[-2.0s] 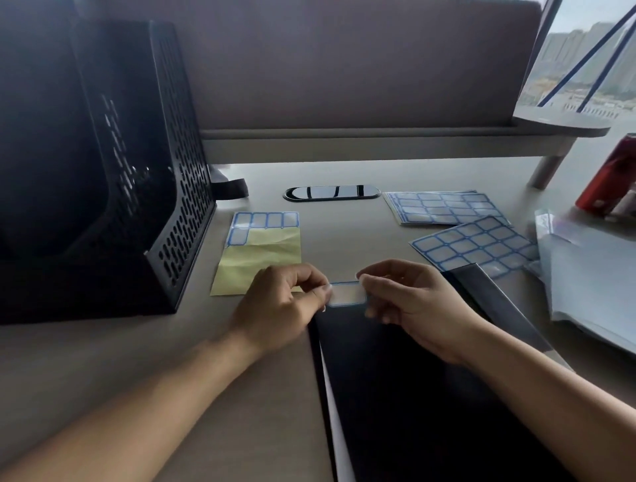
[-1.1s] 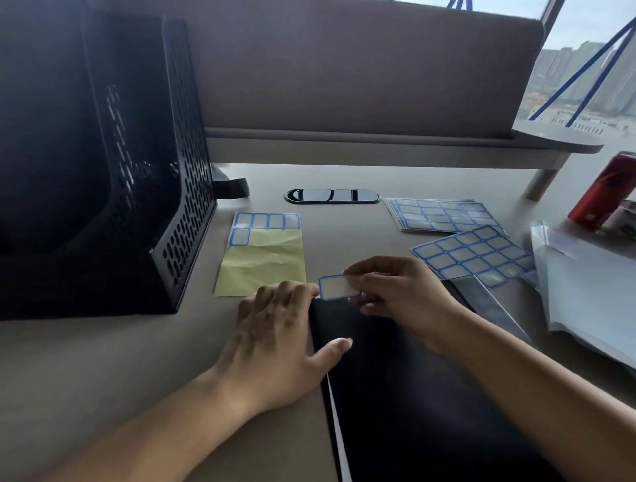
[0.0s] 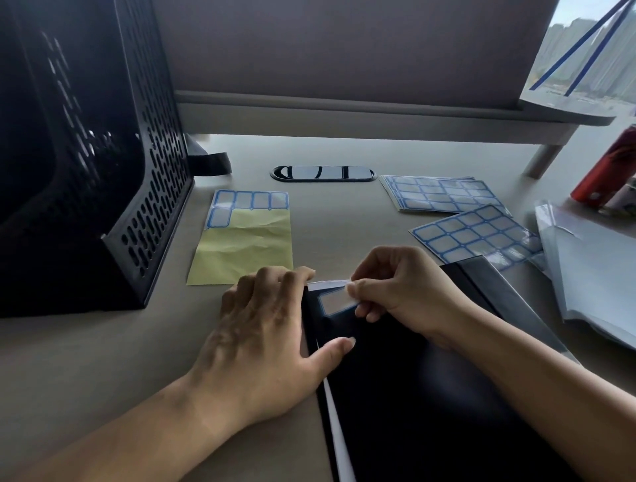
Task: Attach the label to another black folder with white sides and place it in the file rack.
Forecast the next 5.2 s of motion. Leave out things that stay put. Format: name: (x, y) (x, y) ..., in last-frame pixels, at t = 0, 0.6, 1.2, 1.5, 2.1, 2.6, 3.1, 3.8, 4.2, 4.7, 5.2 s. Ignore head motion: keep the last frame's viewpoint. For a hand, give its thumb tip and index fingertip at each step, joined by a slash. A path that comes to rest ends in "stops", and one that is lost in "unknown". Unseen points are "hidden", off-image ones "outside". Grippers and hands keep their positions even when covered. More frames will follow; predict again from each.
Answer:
small blue-bordered white label: (337, 301) (339, 303) (338, 304) (338, 304) (339, 304) (340, 302) (342, 302) (345, 300) stops
left hand: (351, 342)/(315, 265) (348, 337)/(310, 307) (342, 343)/(298, 335) (338, 337)/(279, 290) (344, 336)/(312, 306) (341, 337)/(335, 321) (339, 338)/(338, 316) (340, 335)/(340, 316) (340, 335)/(346, 308) stops

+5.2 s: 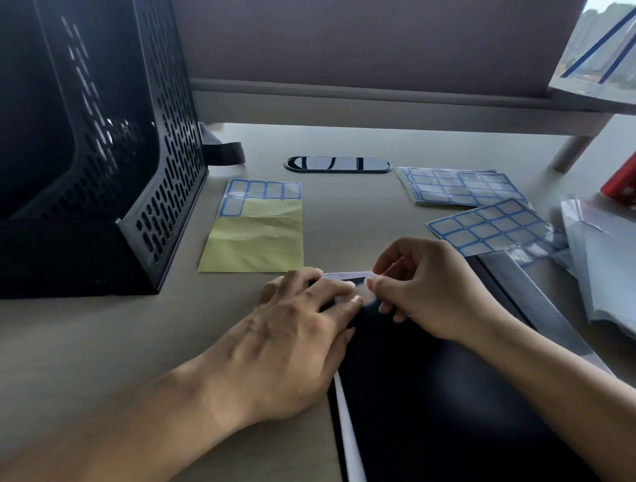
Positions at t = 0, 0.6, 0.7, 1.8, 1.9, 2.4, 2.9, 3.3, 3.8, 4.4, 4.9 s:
small blue-bordered white label: (362, 291) (365, 294) (366, 293) (369, 294) (367, 296) (375, 295) stops
left hand: (349, 328)/(355, 302) (351, 330)/(362, 298) (350, 327)/(363, 298) (385, 338)/(382, 286) (389, 341)/(383, 288) (399, 356)/(380, 286) (370, 345)/(361, 282) (386, 335)/(370, 285) (386, 344)/(372, 283) (390, 346)/(376, 285) (375, 328)/(372, 281)
right hand: (366, 276)/(374, 278) (380, 272)/(376, 277) (380, 272)/(374, 276) (397, 258)/(390, 255) (395, 258)/(388, 257) (395, 261)/(383, 264) (401, 302)/(370, 299) (419, 320)/(363, 282) (423, 320)/(364, 283) (403, 326)/(375, 319) (404, 312)/(359, 290)

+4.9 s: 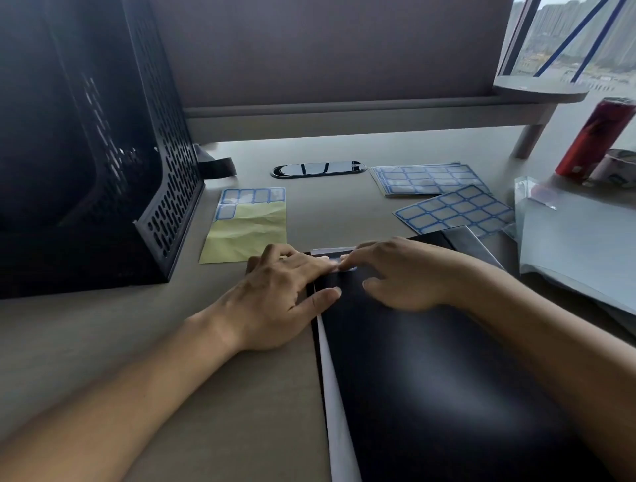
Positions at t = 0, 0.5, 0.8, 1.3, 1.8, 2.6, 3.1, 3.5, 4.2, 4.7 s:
small blue-bordered white label: (337, 265) (337, 265) (337, 265) (337, 265) (337, 265) (309, 244) outside hidden outside outside
black folder with white spine: (437, 353) (437, 353) (437, 353) (437, 353) (437, 353) (416, 333) (317, 201) (128, 57) (123, 75) (271, 120)
left hand: (337, 288)/(340, 258) (336, 289)/(335, 262) (333, 290)/(324, 243) (331, 294)/(331, 255) (328, 292)/(312, 255) (315, 278)/(287, 250) (210, 169)/(227, 205) outside outside (130, 71)/(162, 77)
right hand: (366, 279)/(332, 267) (359, 277)/(339, 262) (370, 245)/(379, 241) (370, 232)/(378, 231) (495, 267)/(512, 281) (445, 230)/(465, 249) (413, 70)/(398, 116) outside outside outside/(334, 71)

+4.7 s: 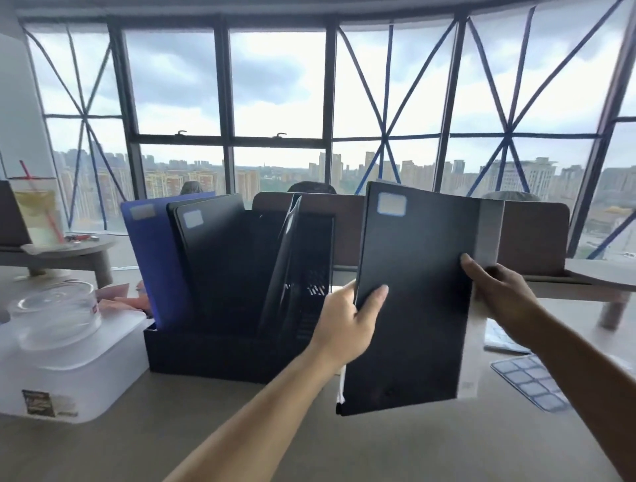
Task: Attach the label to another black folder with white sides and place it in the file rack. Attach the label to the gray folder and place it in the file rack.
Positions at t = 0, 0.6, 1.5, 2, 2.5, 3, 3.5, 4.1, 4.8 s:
small blue-bordered white label: (392, 204) (282, 128) (296, 194) (301, 220) (279, 219) stops
black folder with white spine: (419, 298) (307, 213) (323, 237) (305, 268) (299, 278) (301, 270) stops
gray translucent folder: outside outside outside outside outside outside outside outside (493, 425)
left hand: (380, 286)/(385, 284) (289, 231)/(298, 225) (318, 238)/(317, 221) (305, 288)/(299, 269) (280, 319)/(272, 303) (445, 374)/(444, 389) outside/(632, 417) (605, 391)/(611, 375) (434, 379)/(421, 399)
right hand: (461, 253)/(458, 277) (328, 183)/(355, 173) (314, 195)/(318, 185) (300, 228)/(298, 231) (284, 248)/(285, 246) (484, 337)/(485, 345) outside outside (533, 404)/(544, 383)

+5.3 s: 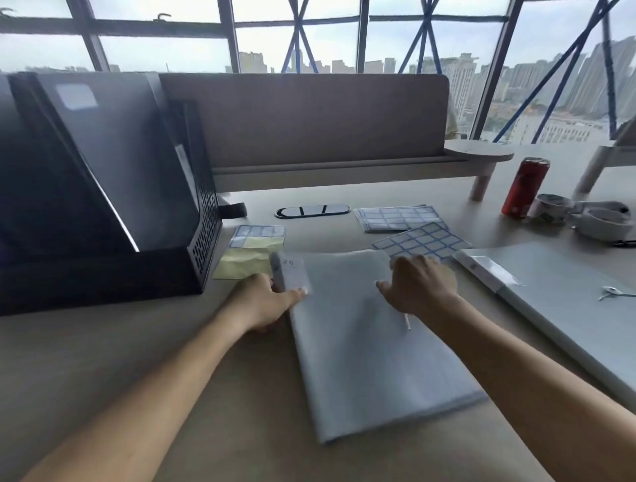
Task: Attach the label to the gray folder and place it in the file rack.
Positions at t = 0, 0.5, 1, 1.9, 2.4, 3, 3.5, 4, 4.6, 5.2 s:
gray translucent folder: (368, 343) (374, 355) (369, 351) (369, 351) (369, 351) (389, 365) (391, 364) (368, 230) (352, 348) (326, 339)
yellow label backing sheet: (249, 252) (249, 252) (249, 252) (256, 226) (327, 223) (251, 249) (232, 271) (220, 239) (217, 230) (245, 253)
left hand: (305, 290)/(282, 305) (299, 291)/(282, 280) (269, 272)/(261, 264) (257, 270)/(260, 259) (308, 222)/(312, 215) (234, 230)/(239, 220) (222, 241)/(228, 229) (206, 217)/(213, 204) (193, 202)/(191, 192) (226, 244)/(218, 222)
right hand: (377, 278)/(392, 270) (301, 279)/(299, 268) (275, 244)/(285, 237) (274, 201)/(278, 200) (356, 176)/(357, 175) (271, 334)/(280, 324) (306, 338)/(286, 284) (335, 156)/(311, 154) (379, 265)/(360, 251) (347, 249)/(348, 228)

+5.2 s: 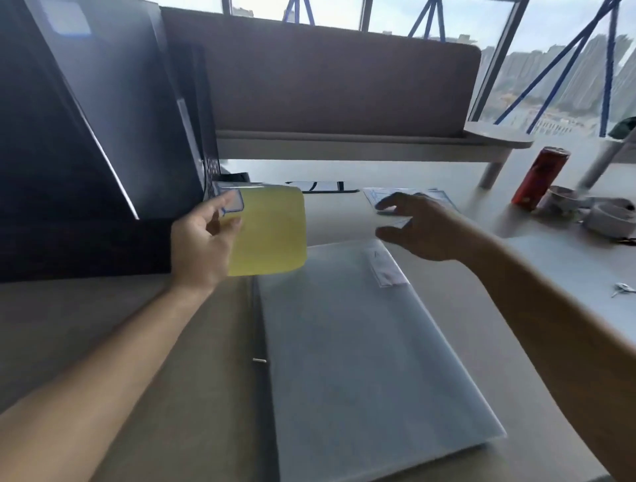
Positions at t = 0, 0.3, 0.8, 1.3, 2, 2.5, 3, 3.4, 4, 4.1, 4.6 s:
yellow label backing sheet: (263, 229) (265, 223) (281, 242) (287, 236) (282, 256) (279, 255) (260, 269) (265, 267) (270, 247) (269, 246) (276, 244)
left hand: (241, 218)/(232, 192) (255, 210)/(251, 179) (270, 217)/(278, 178) (272, 208)/(276, 190) (268, 191)/(265, 164) (264, 196)/(264, 162) (256, 213)/(276, 184) (264, 219)/(274, 184) (279, 214)/(270, 169) (287, 215)/(271, 170) (279, 209)/(271, 173)
right hand: (374, 231)/(374, 208) (269, 218)/(258, 187) (266, 221)/(257, 205) (281, 199)/(269, 201) (280, 192)/(274, 203) (290, 198)/(267, 174) (273, 221)/(265, 210) (276, 225)/(278, 214) (270, 209)/(277, 209) (273, 210)/(275, 211) (290, 206)/(283, 207)

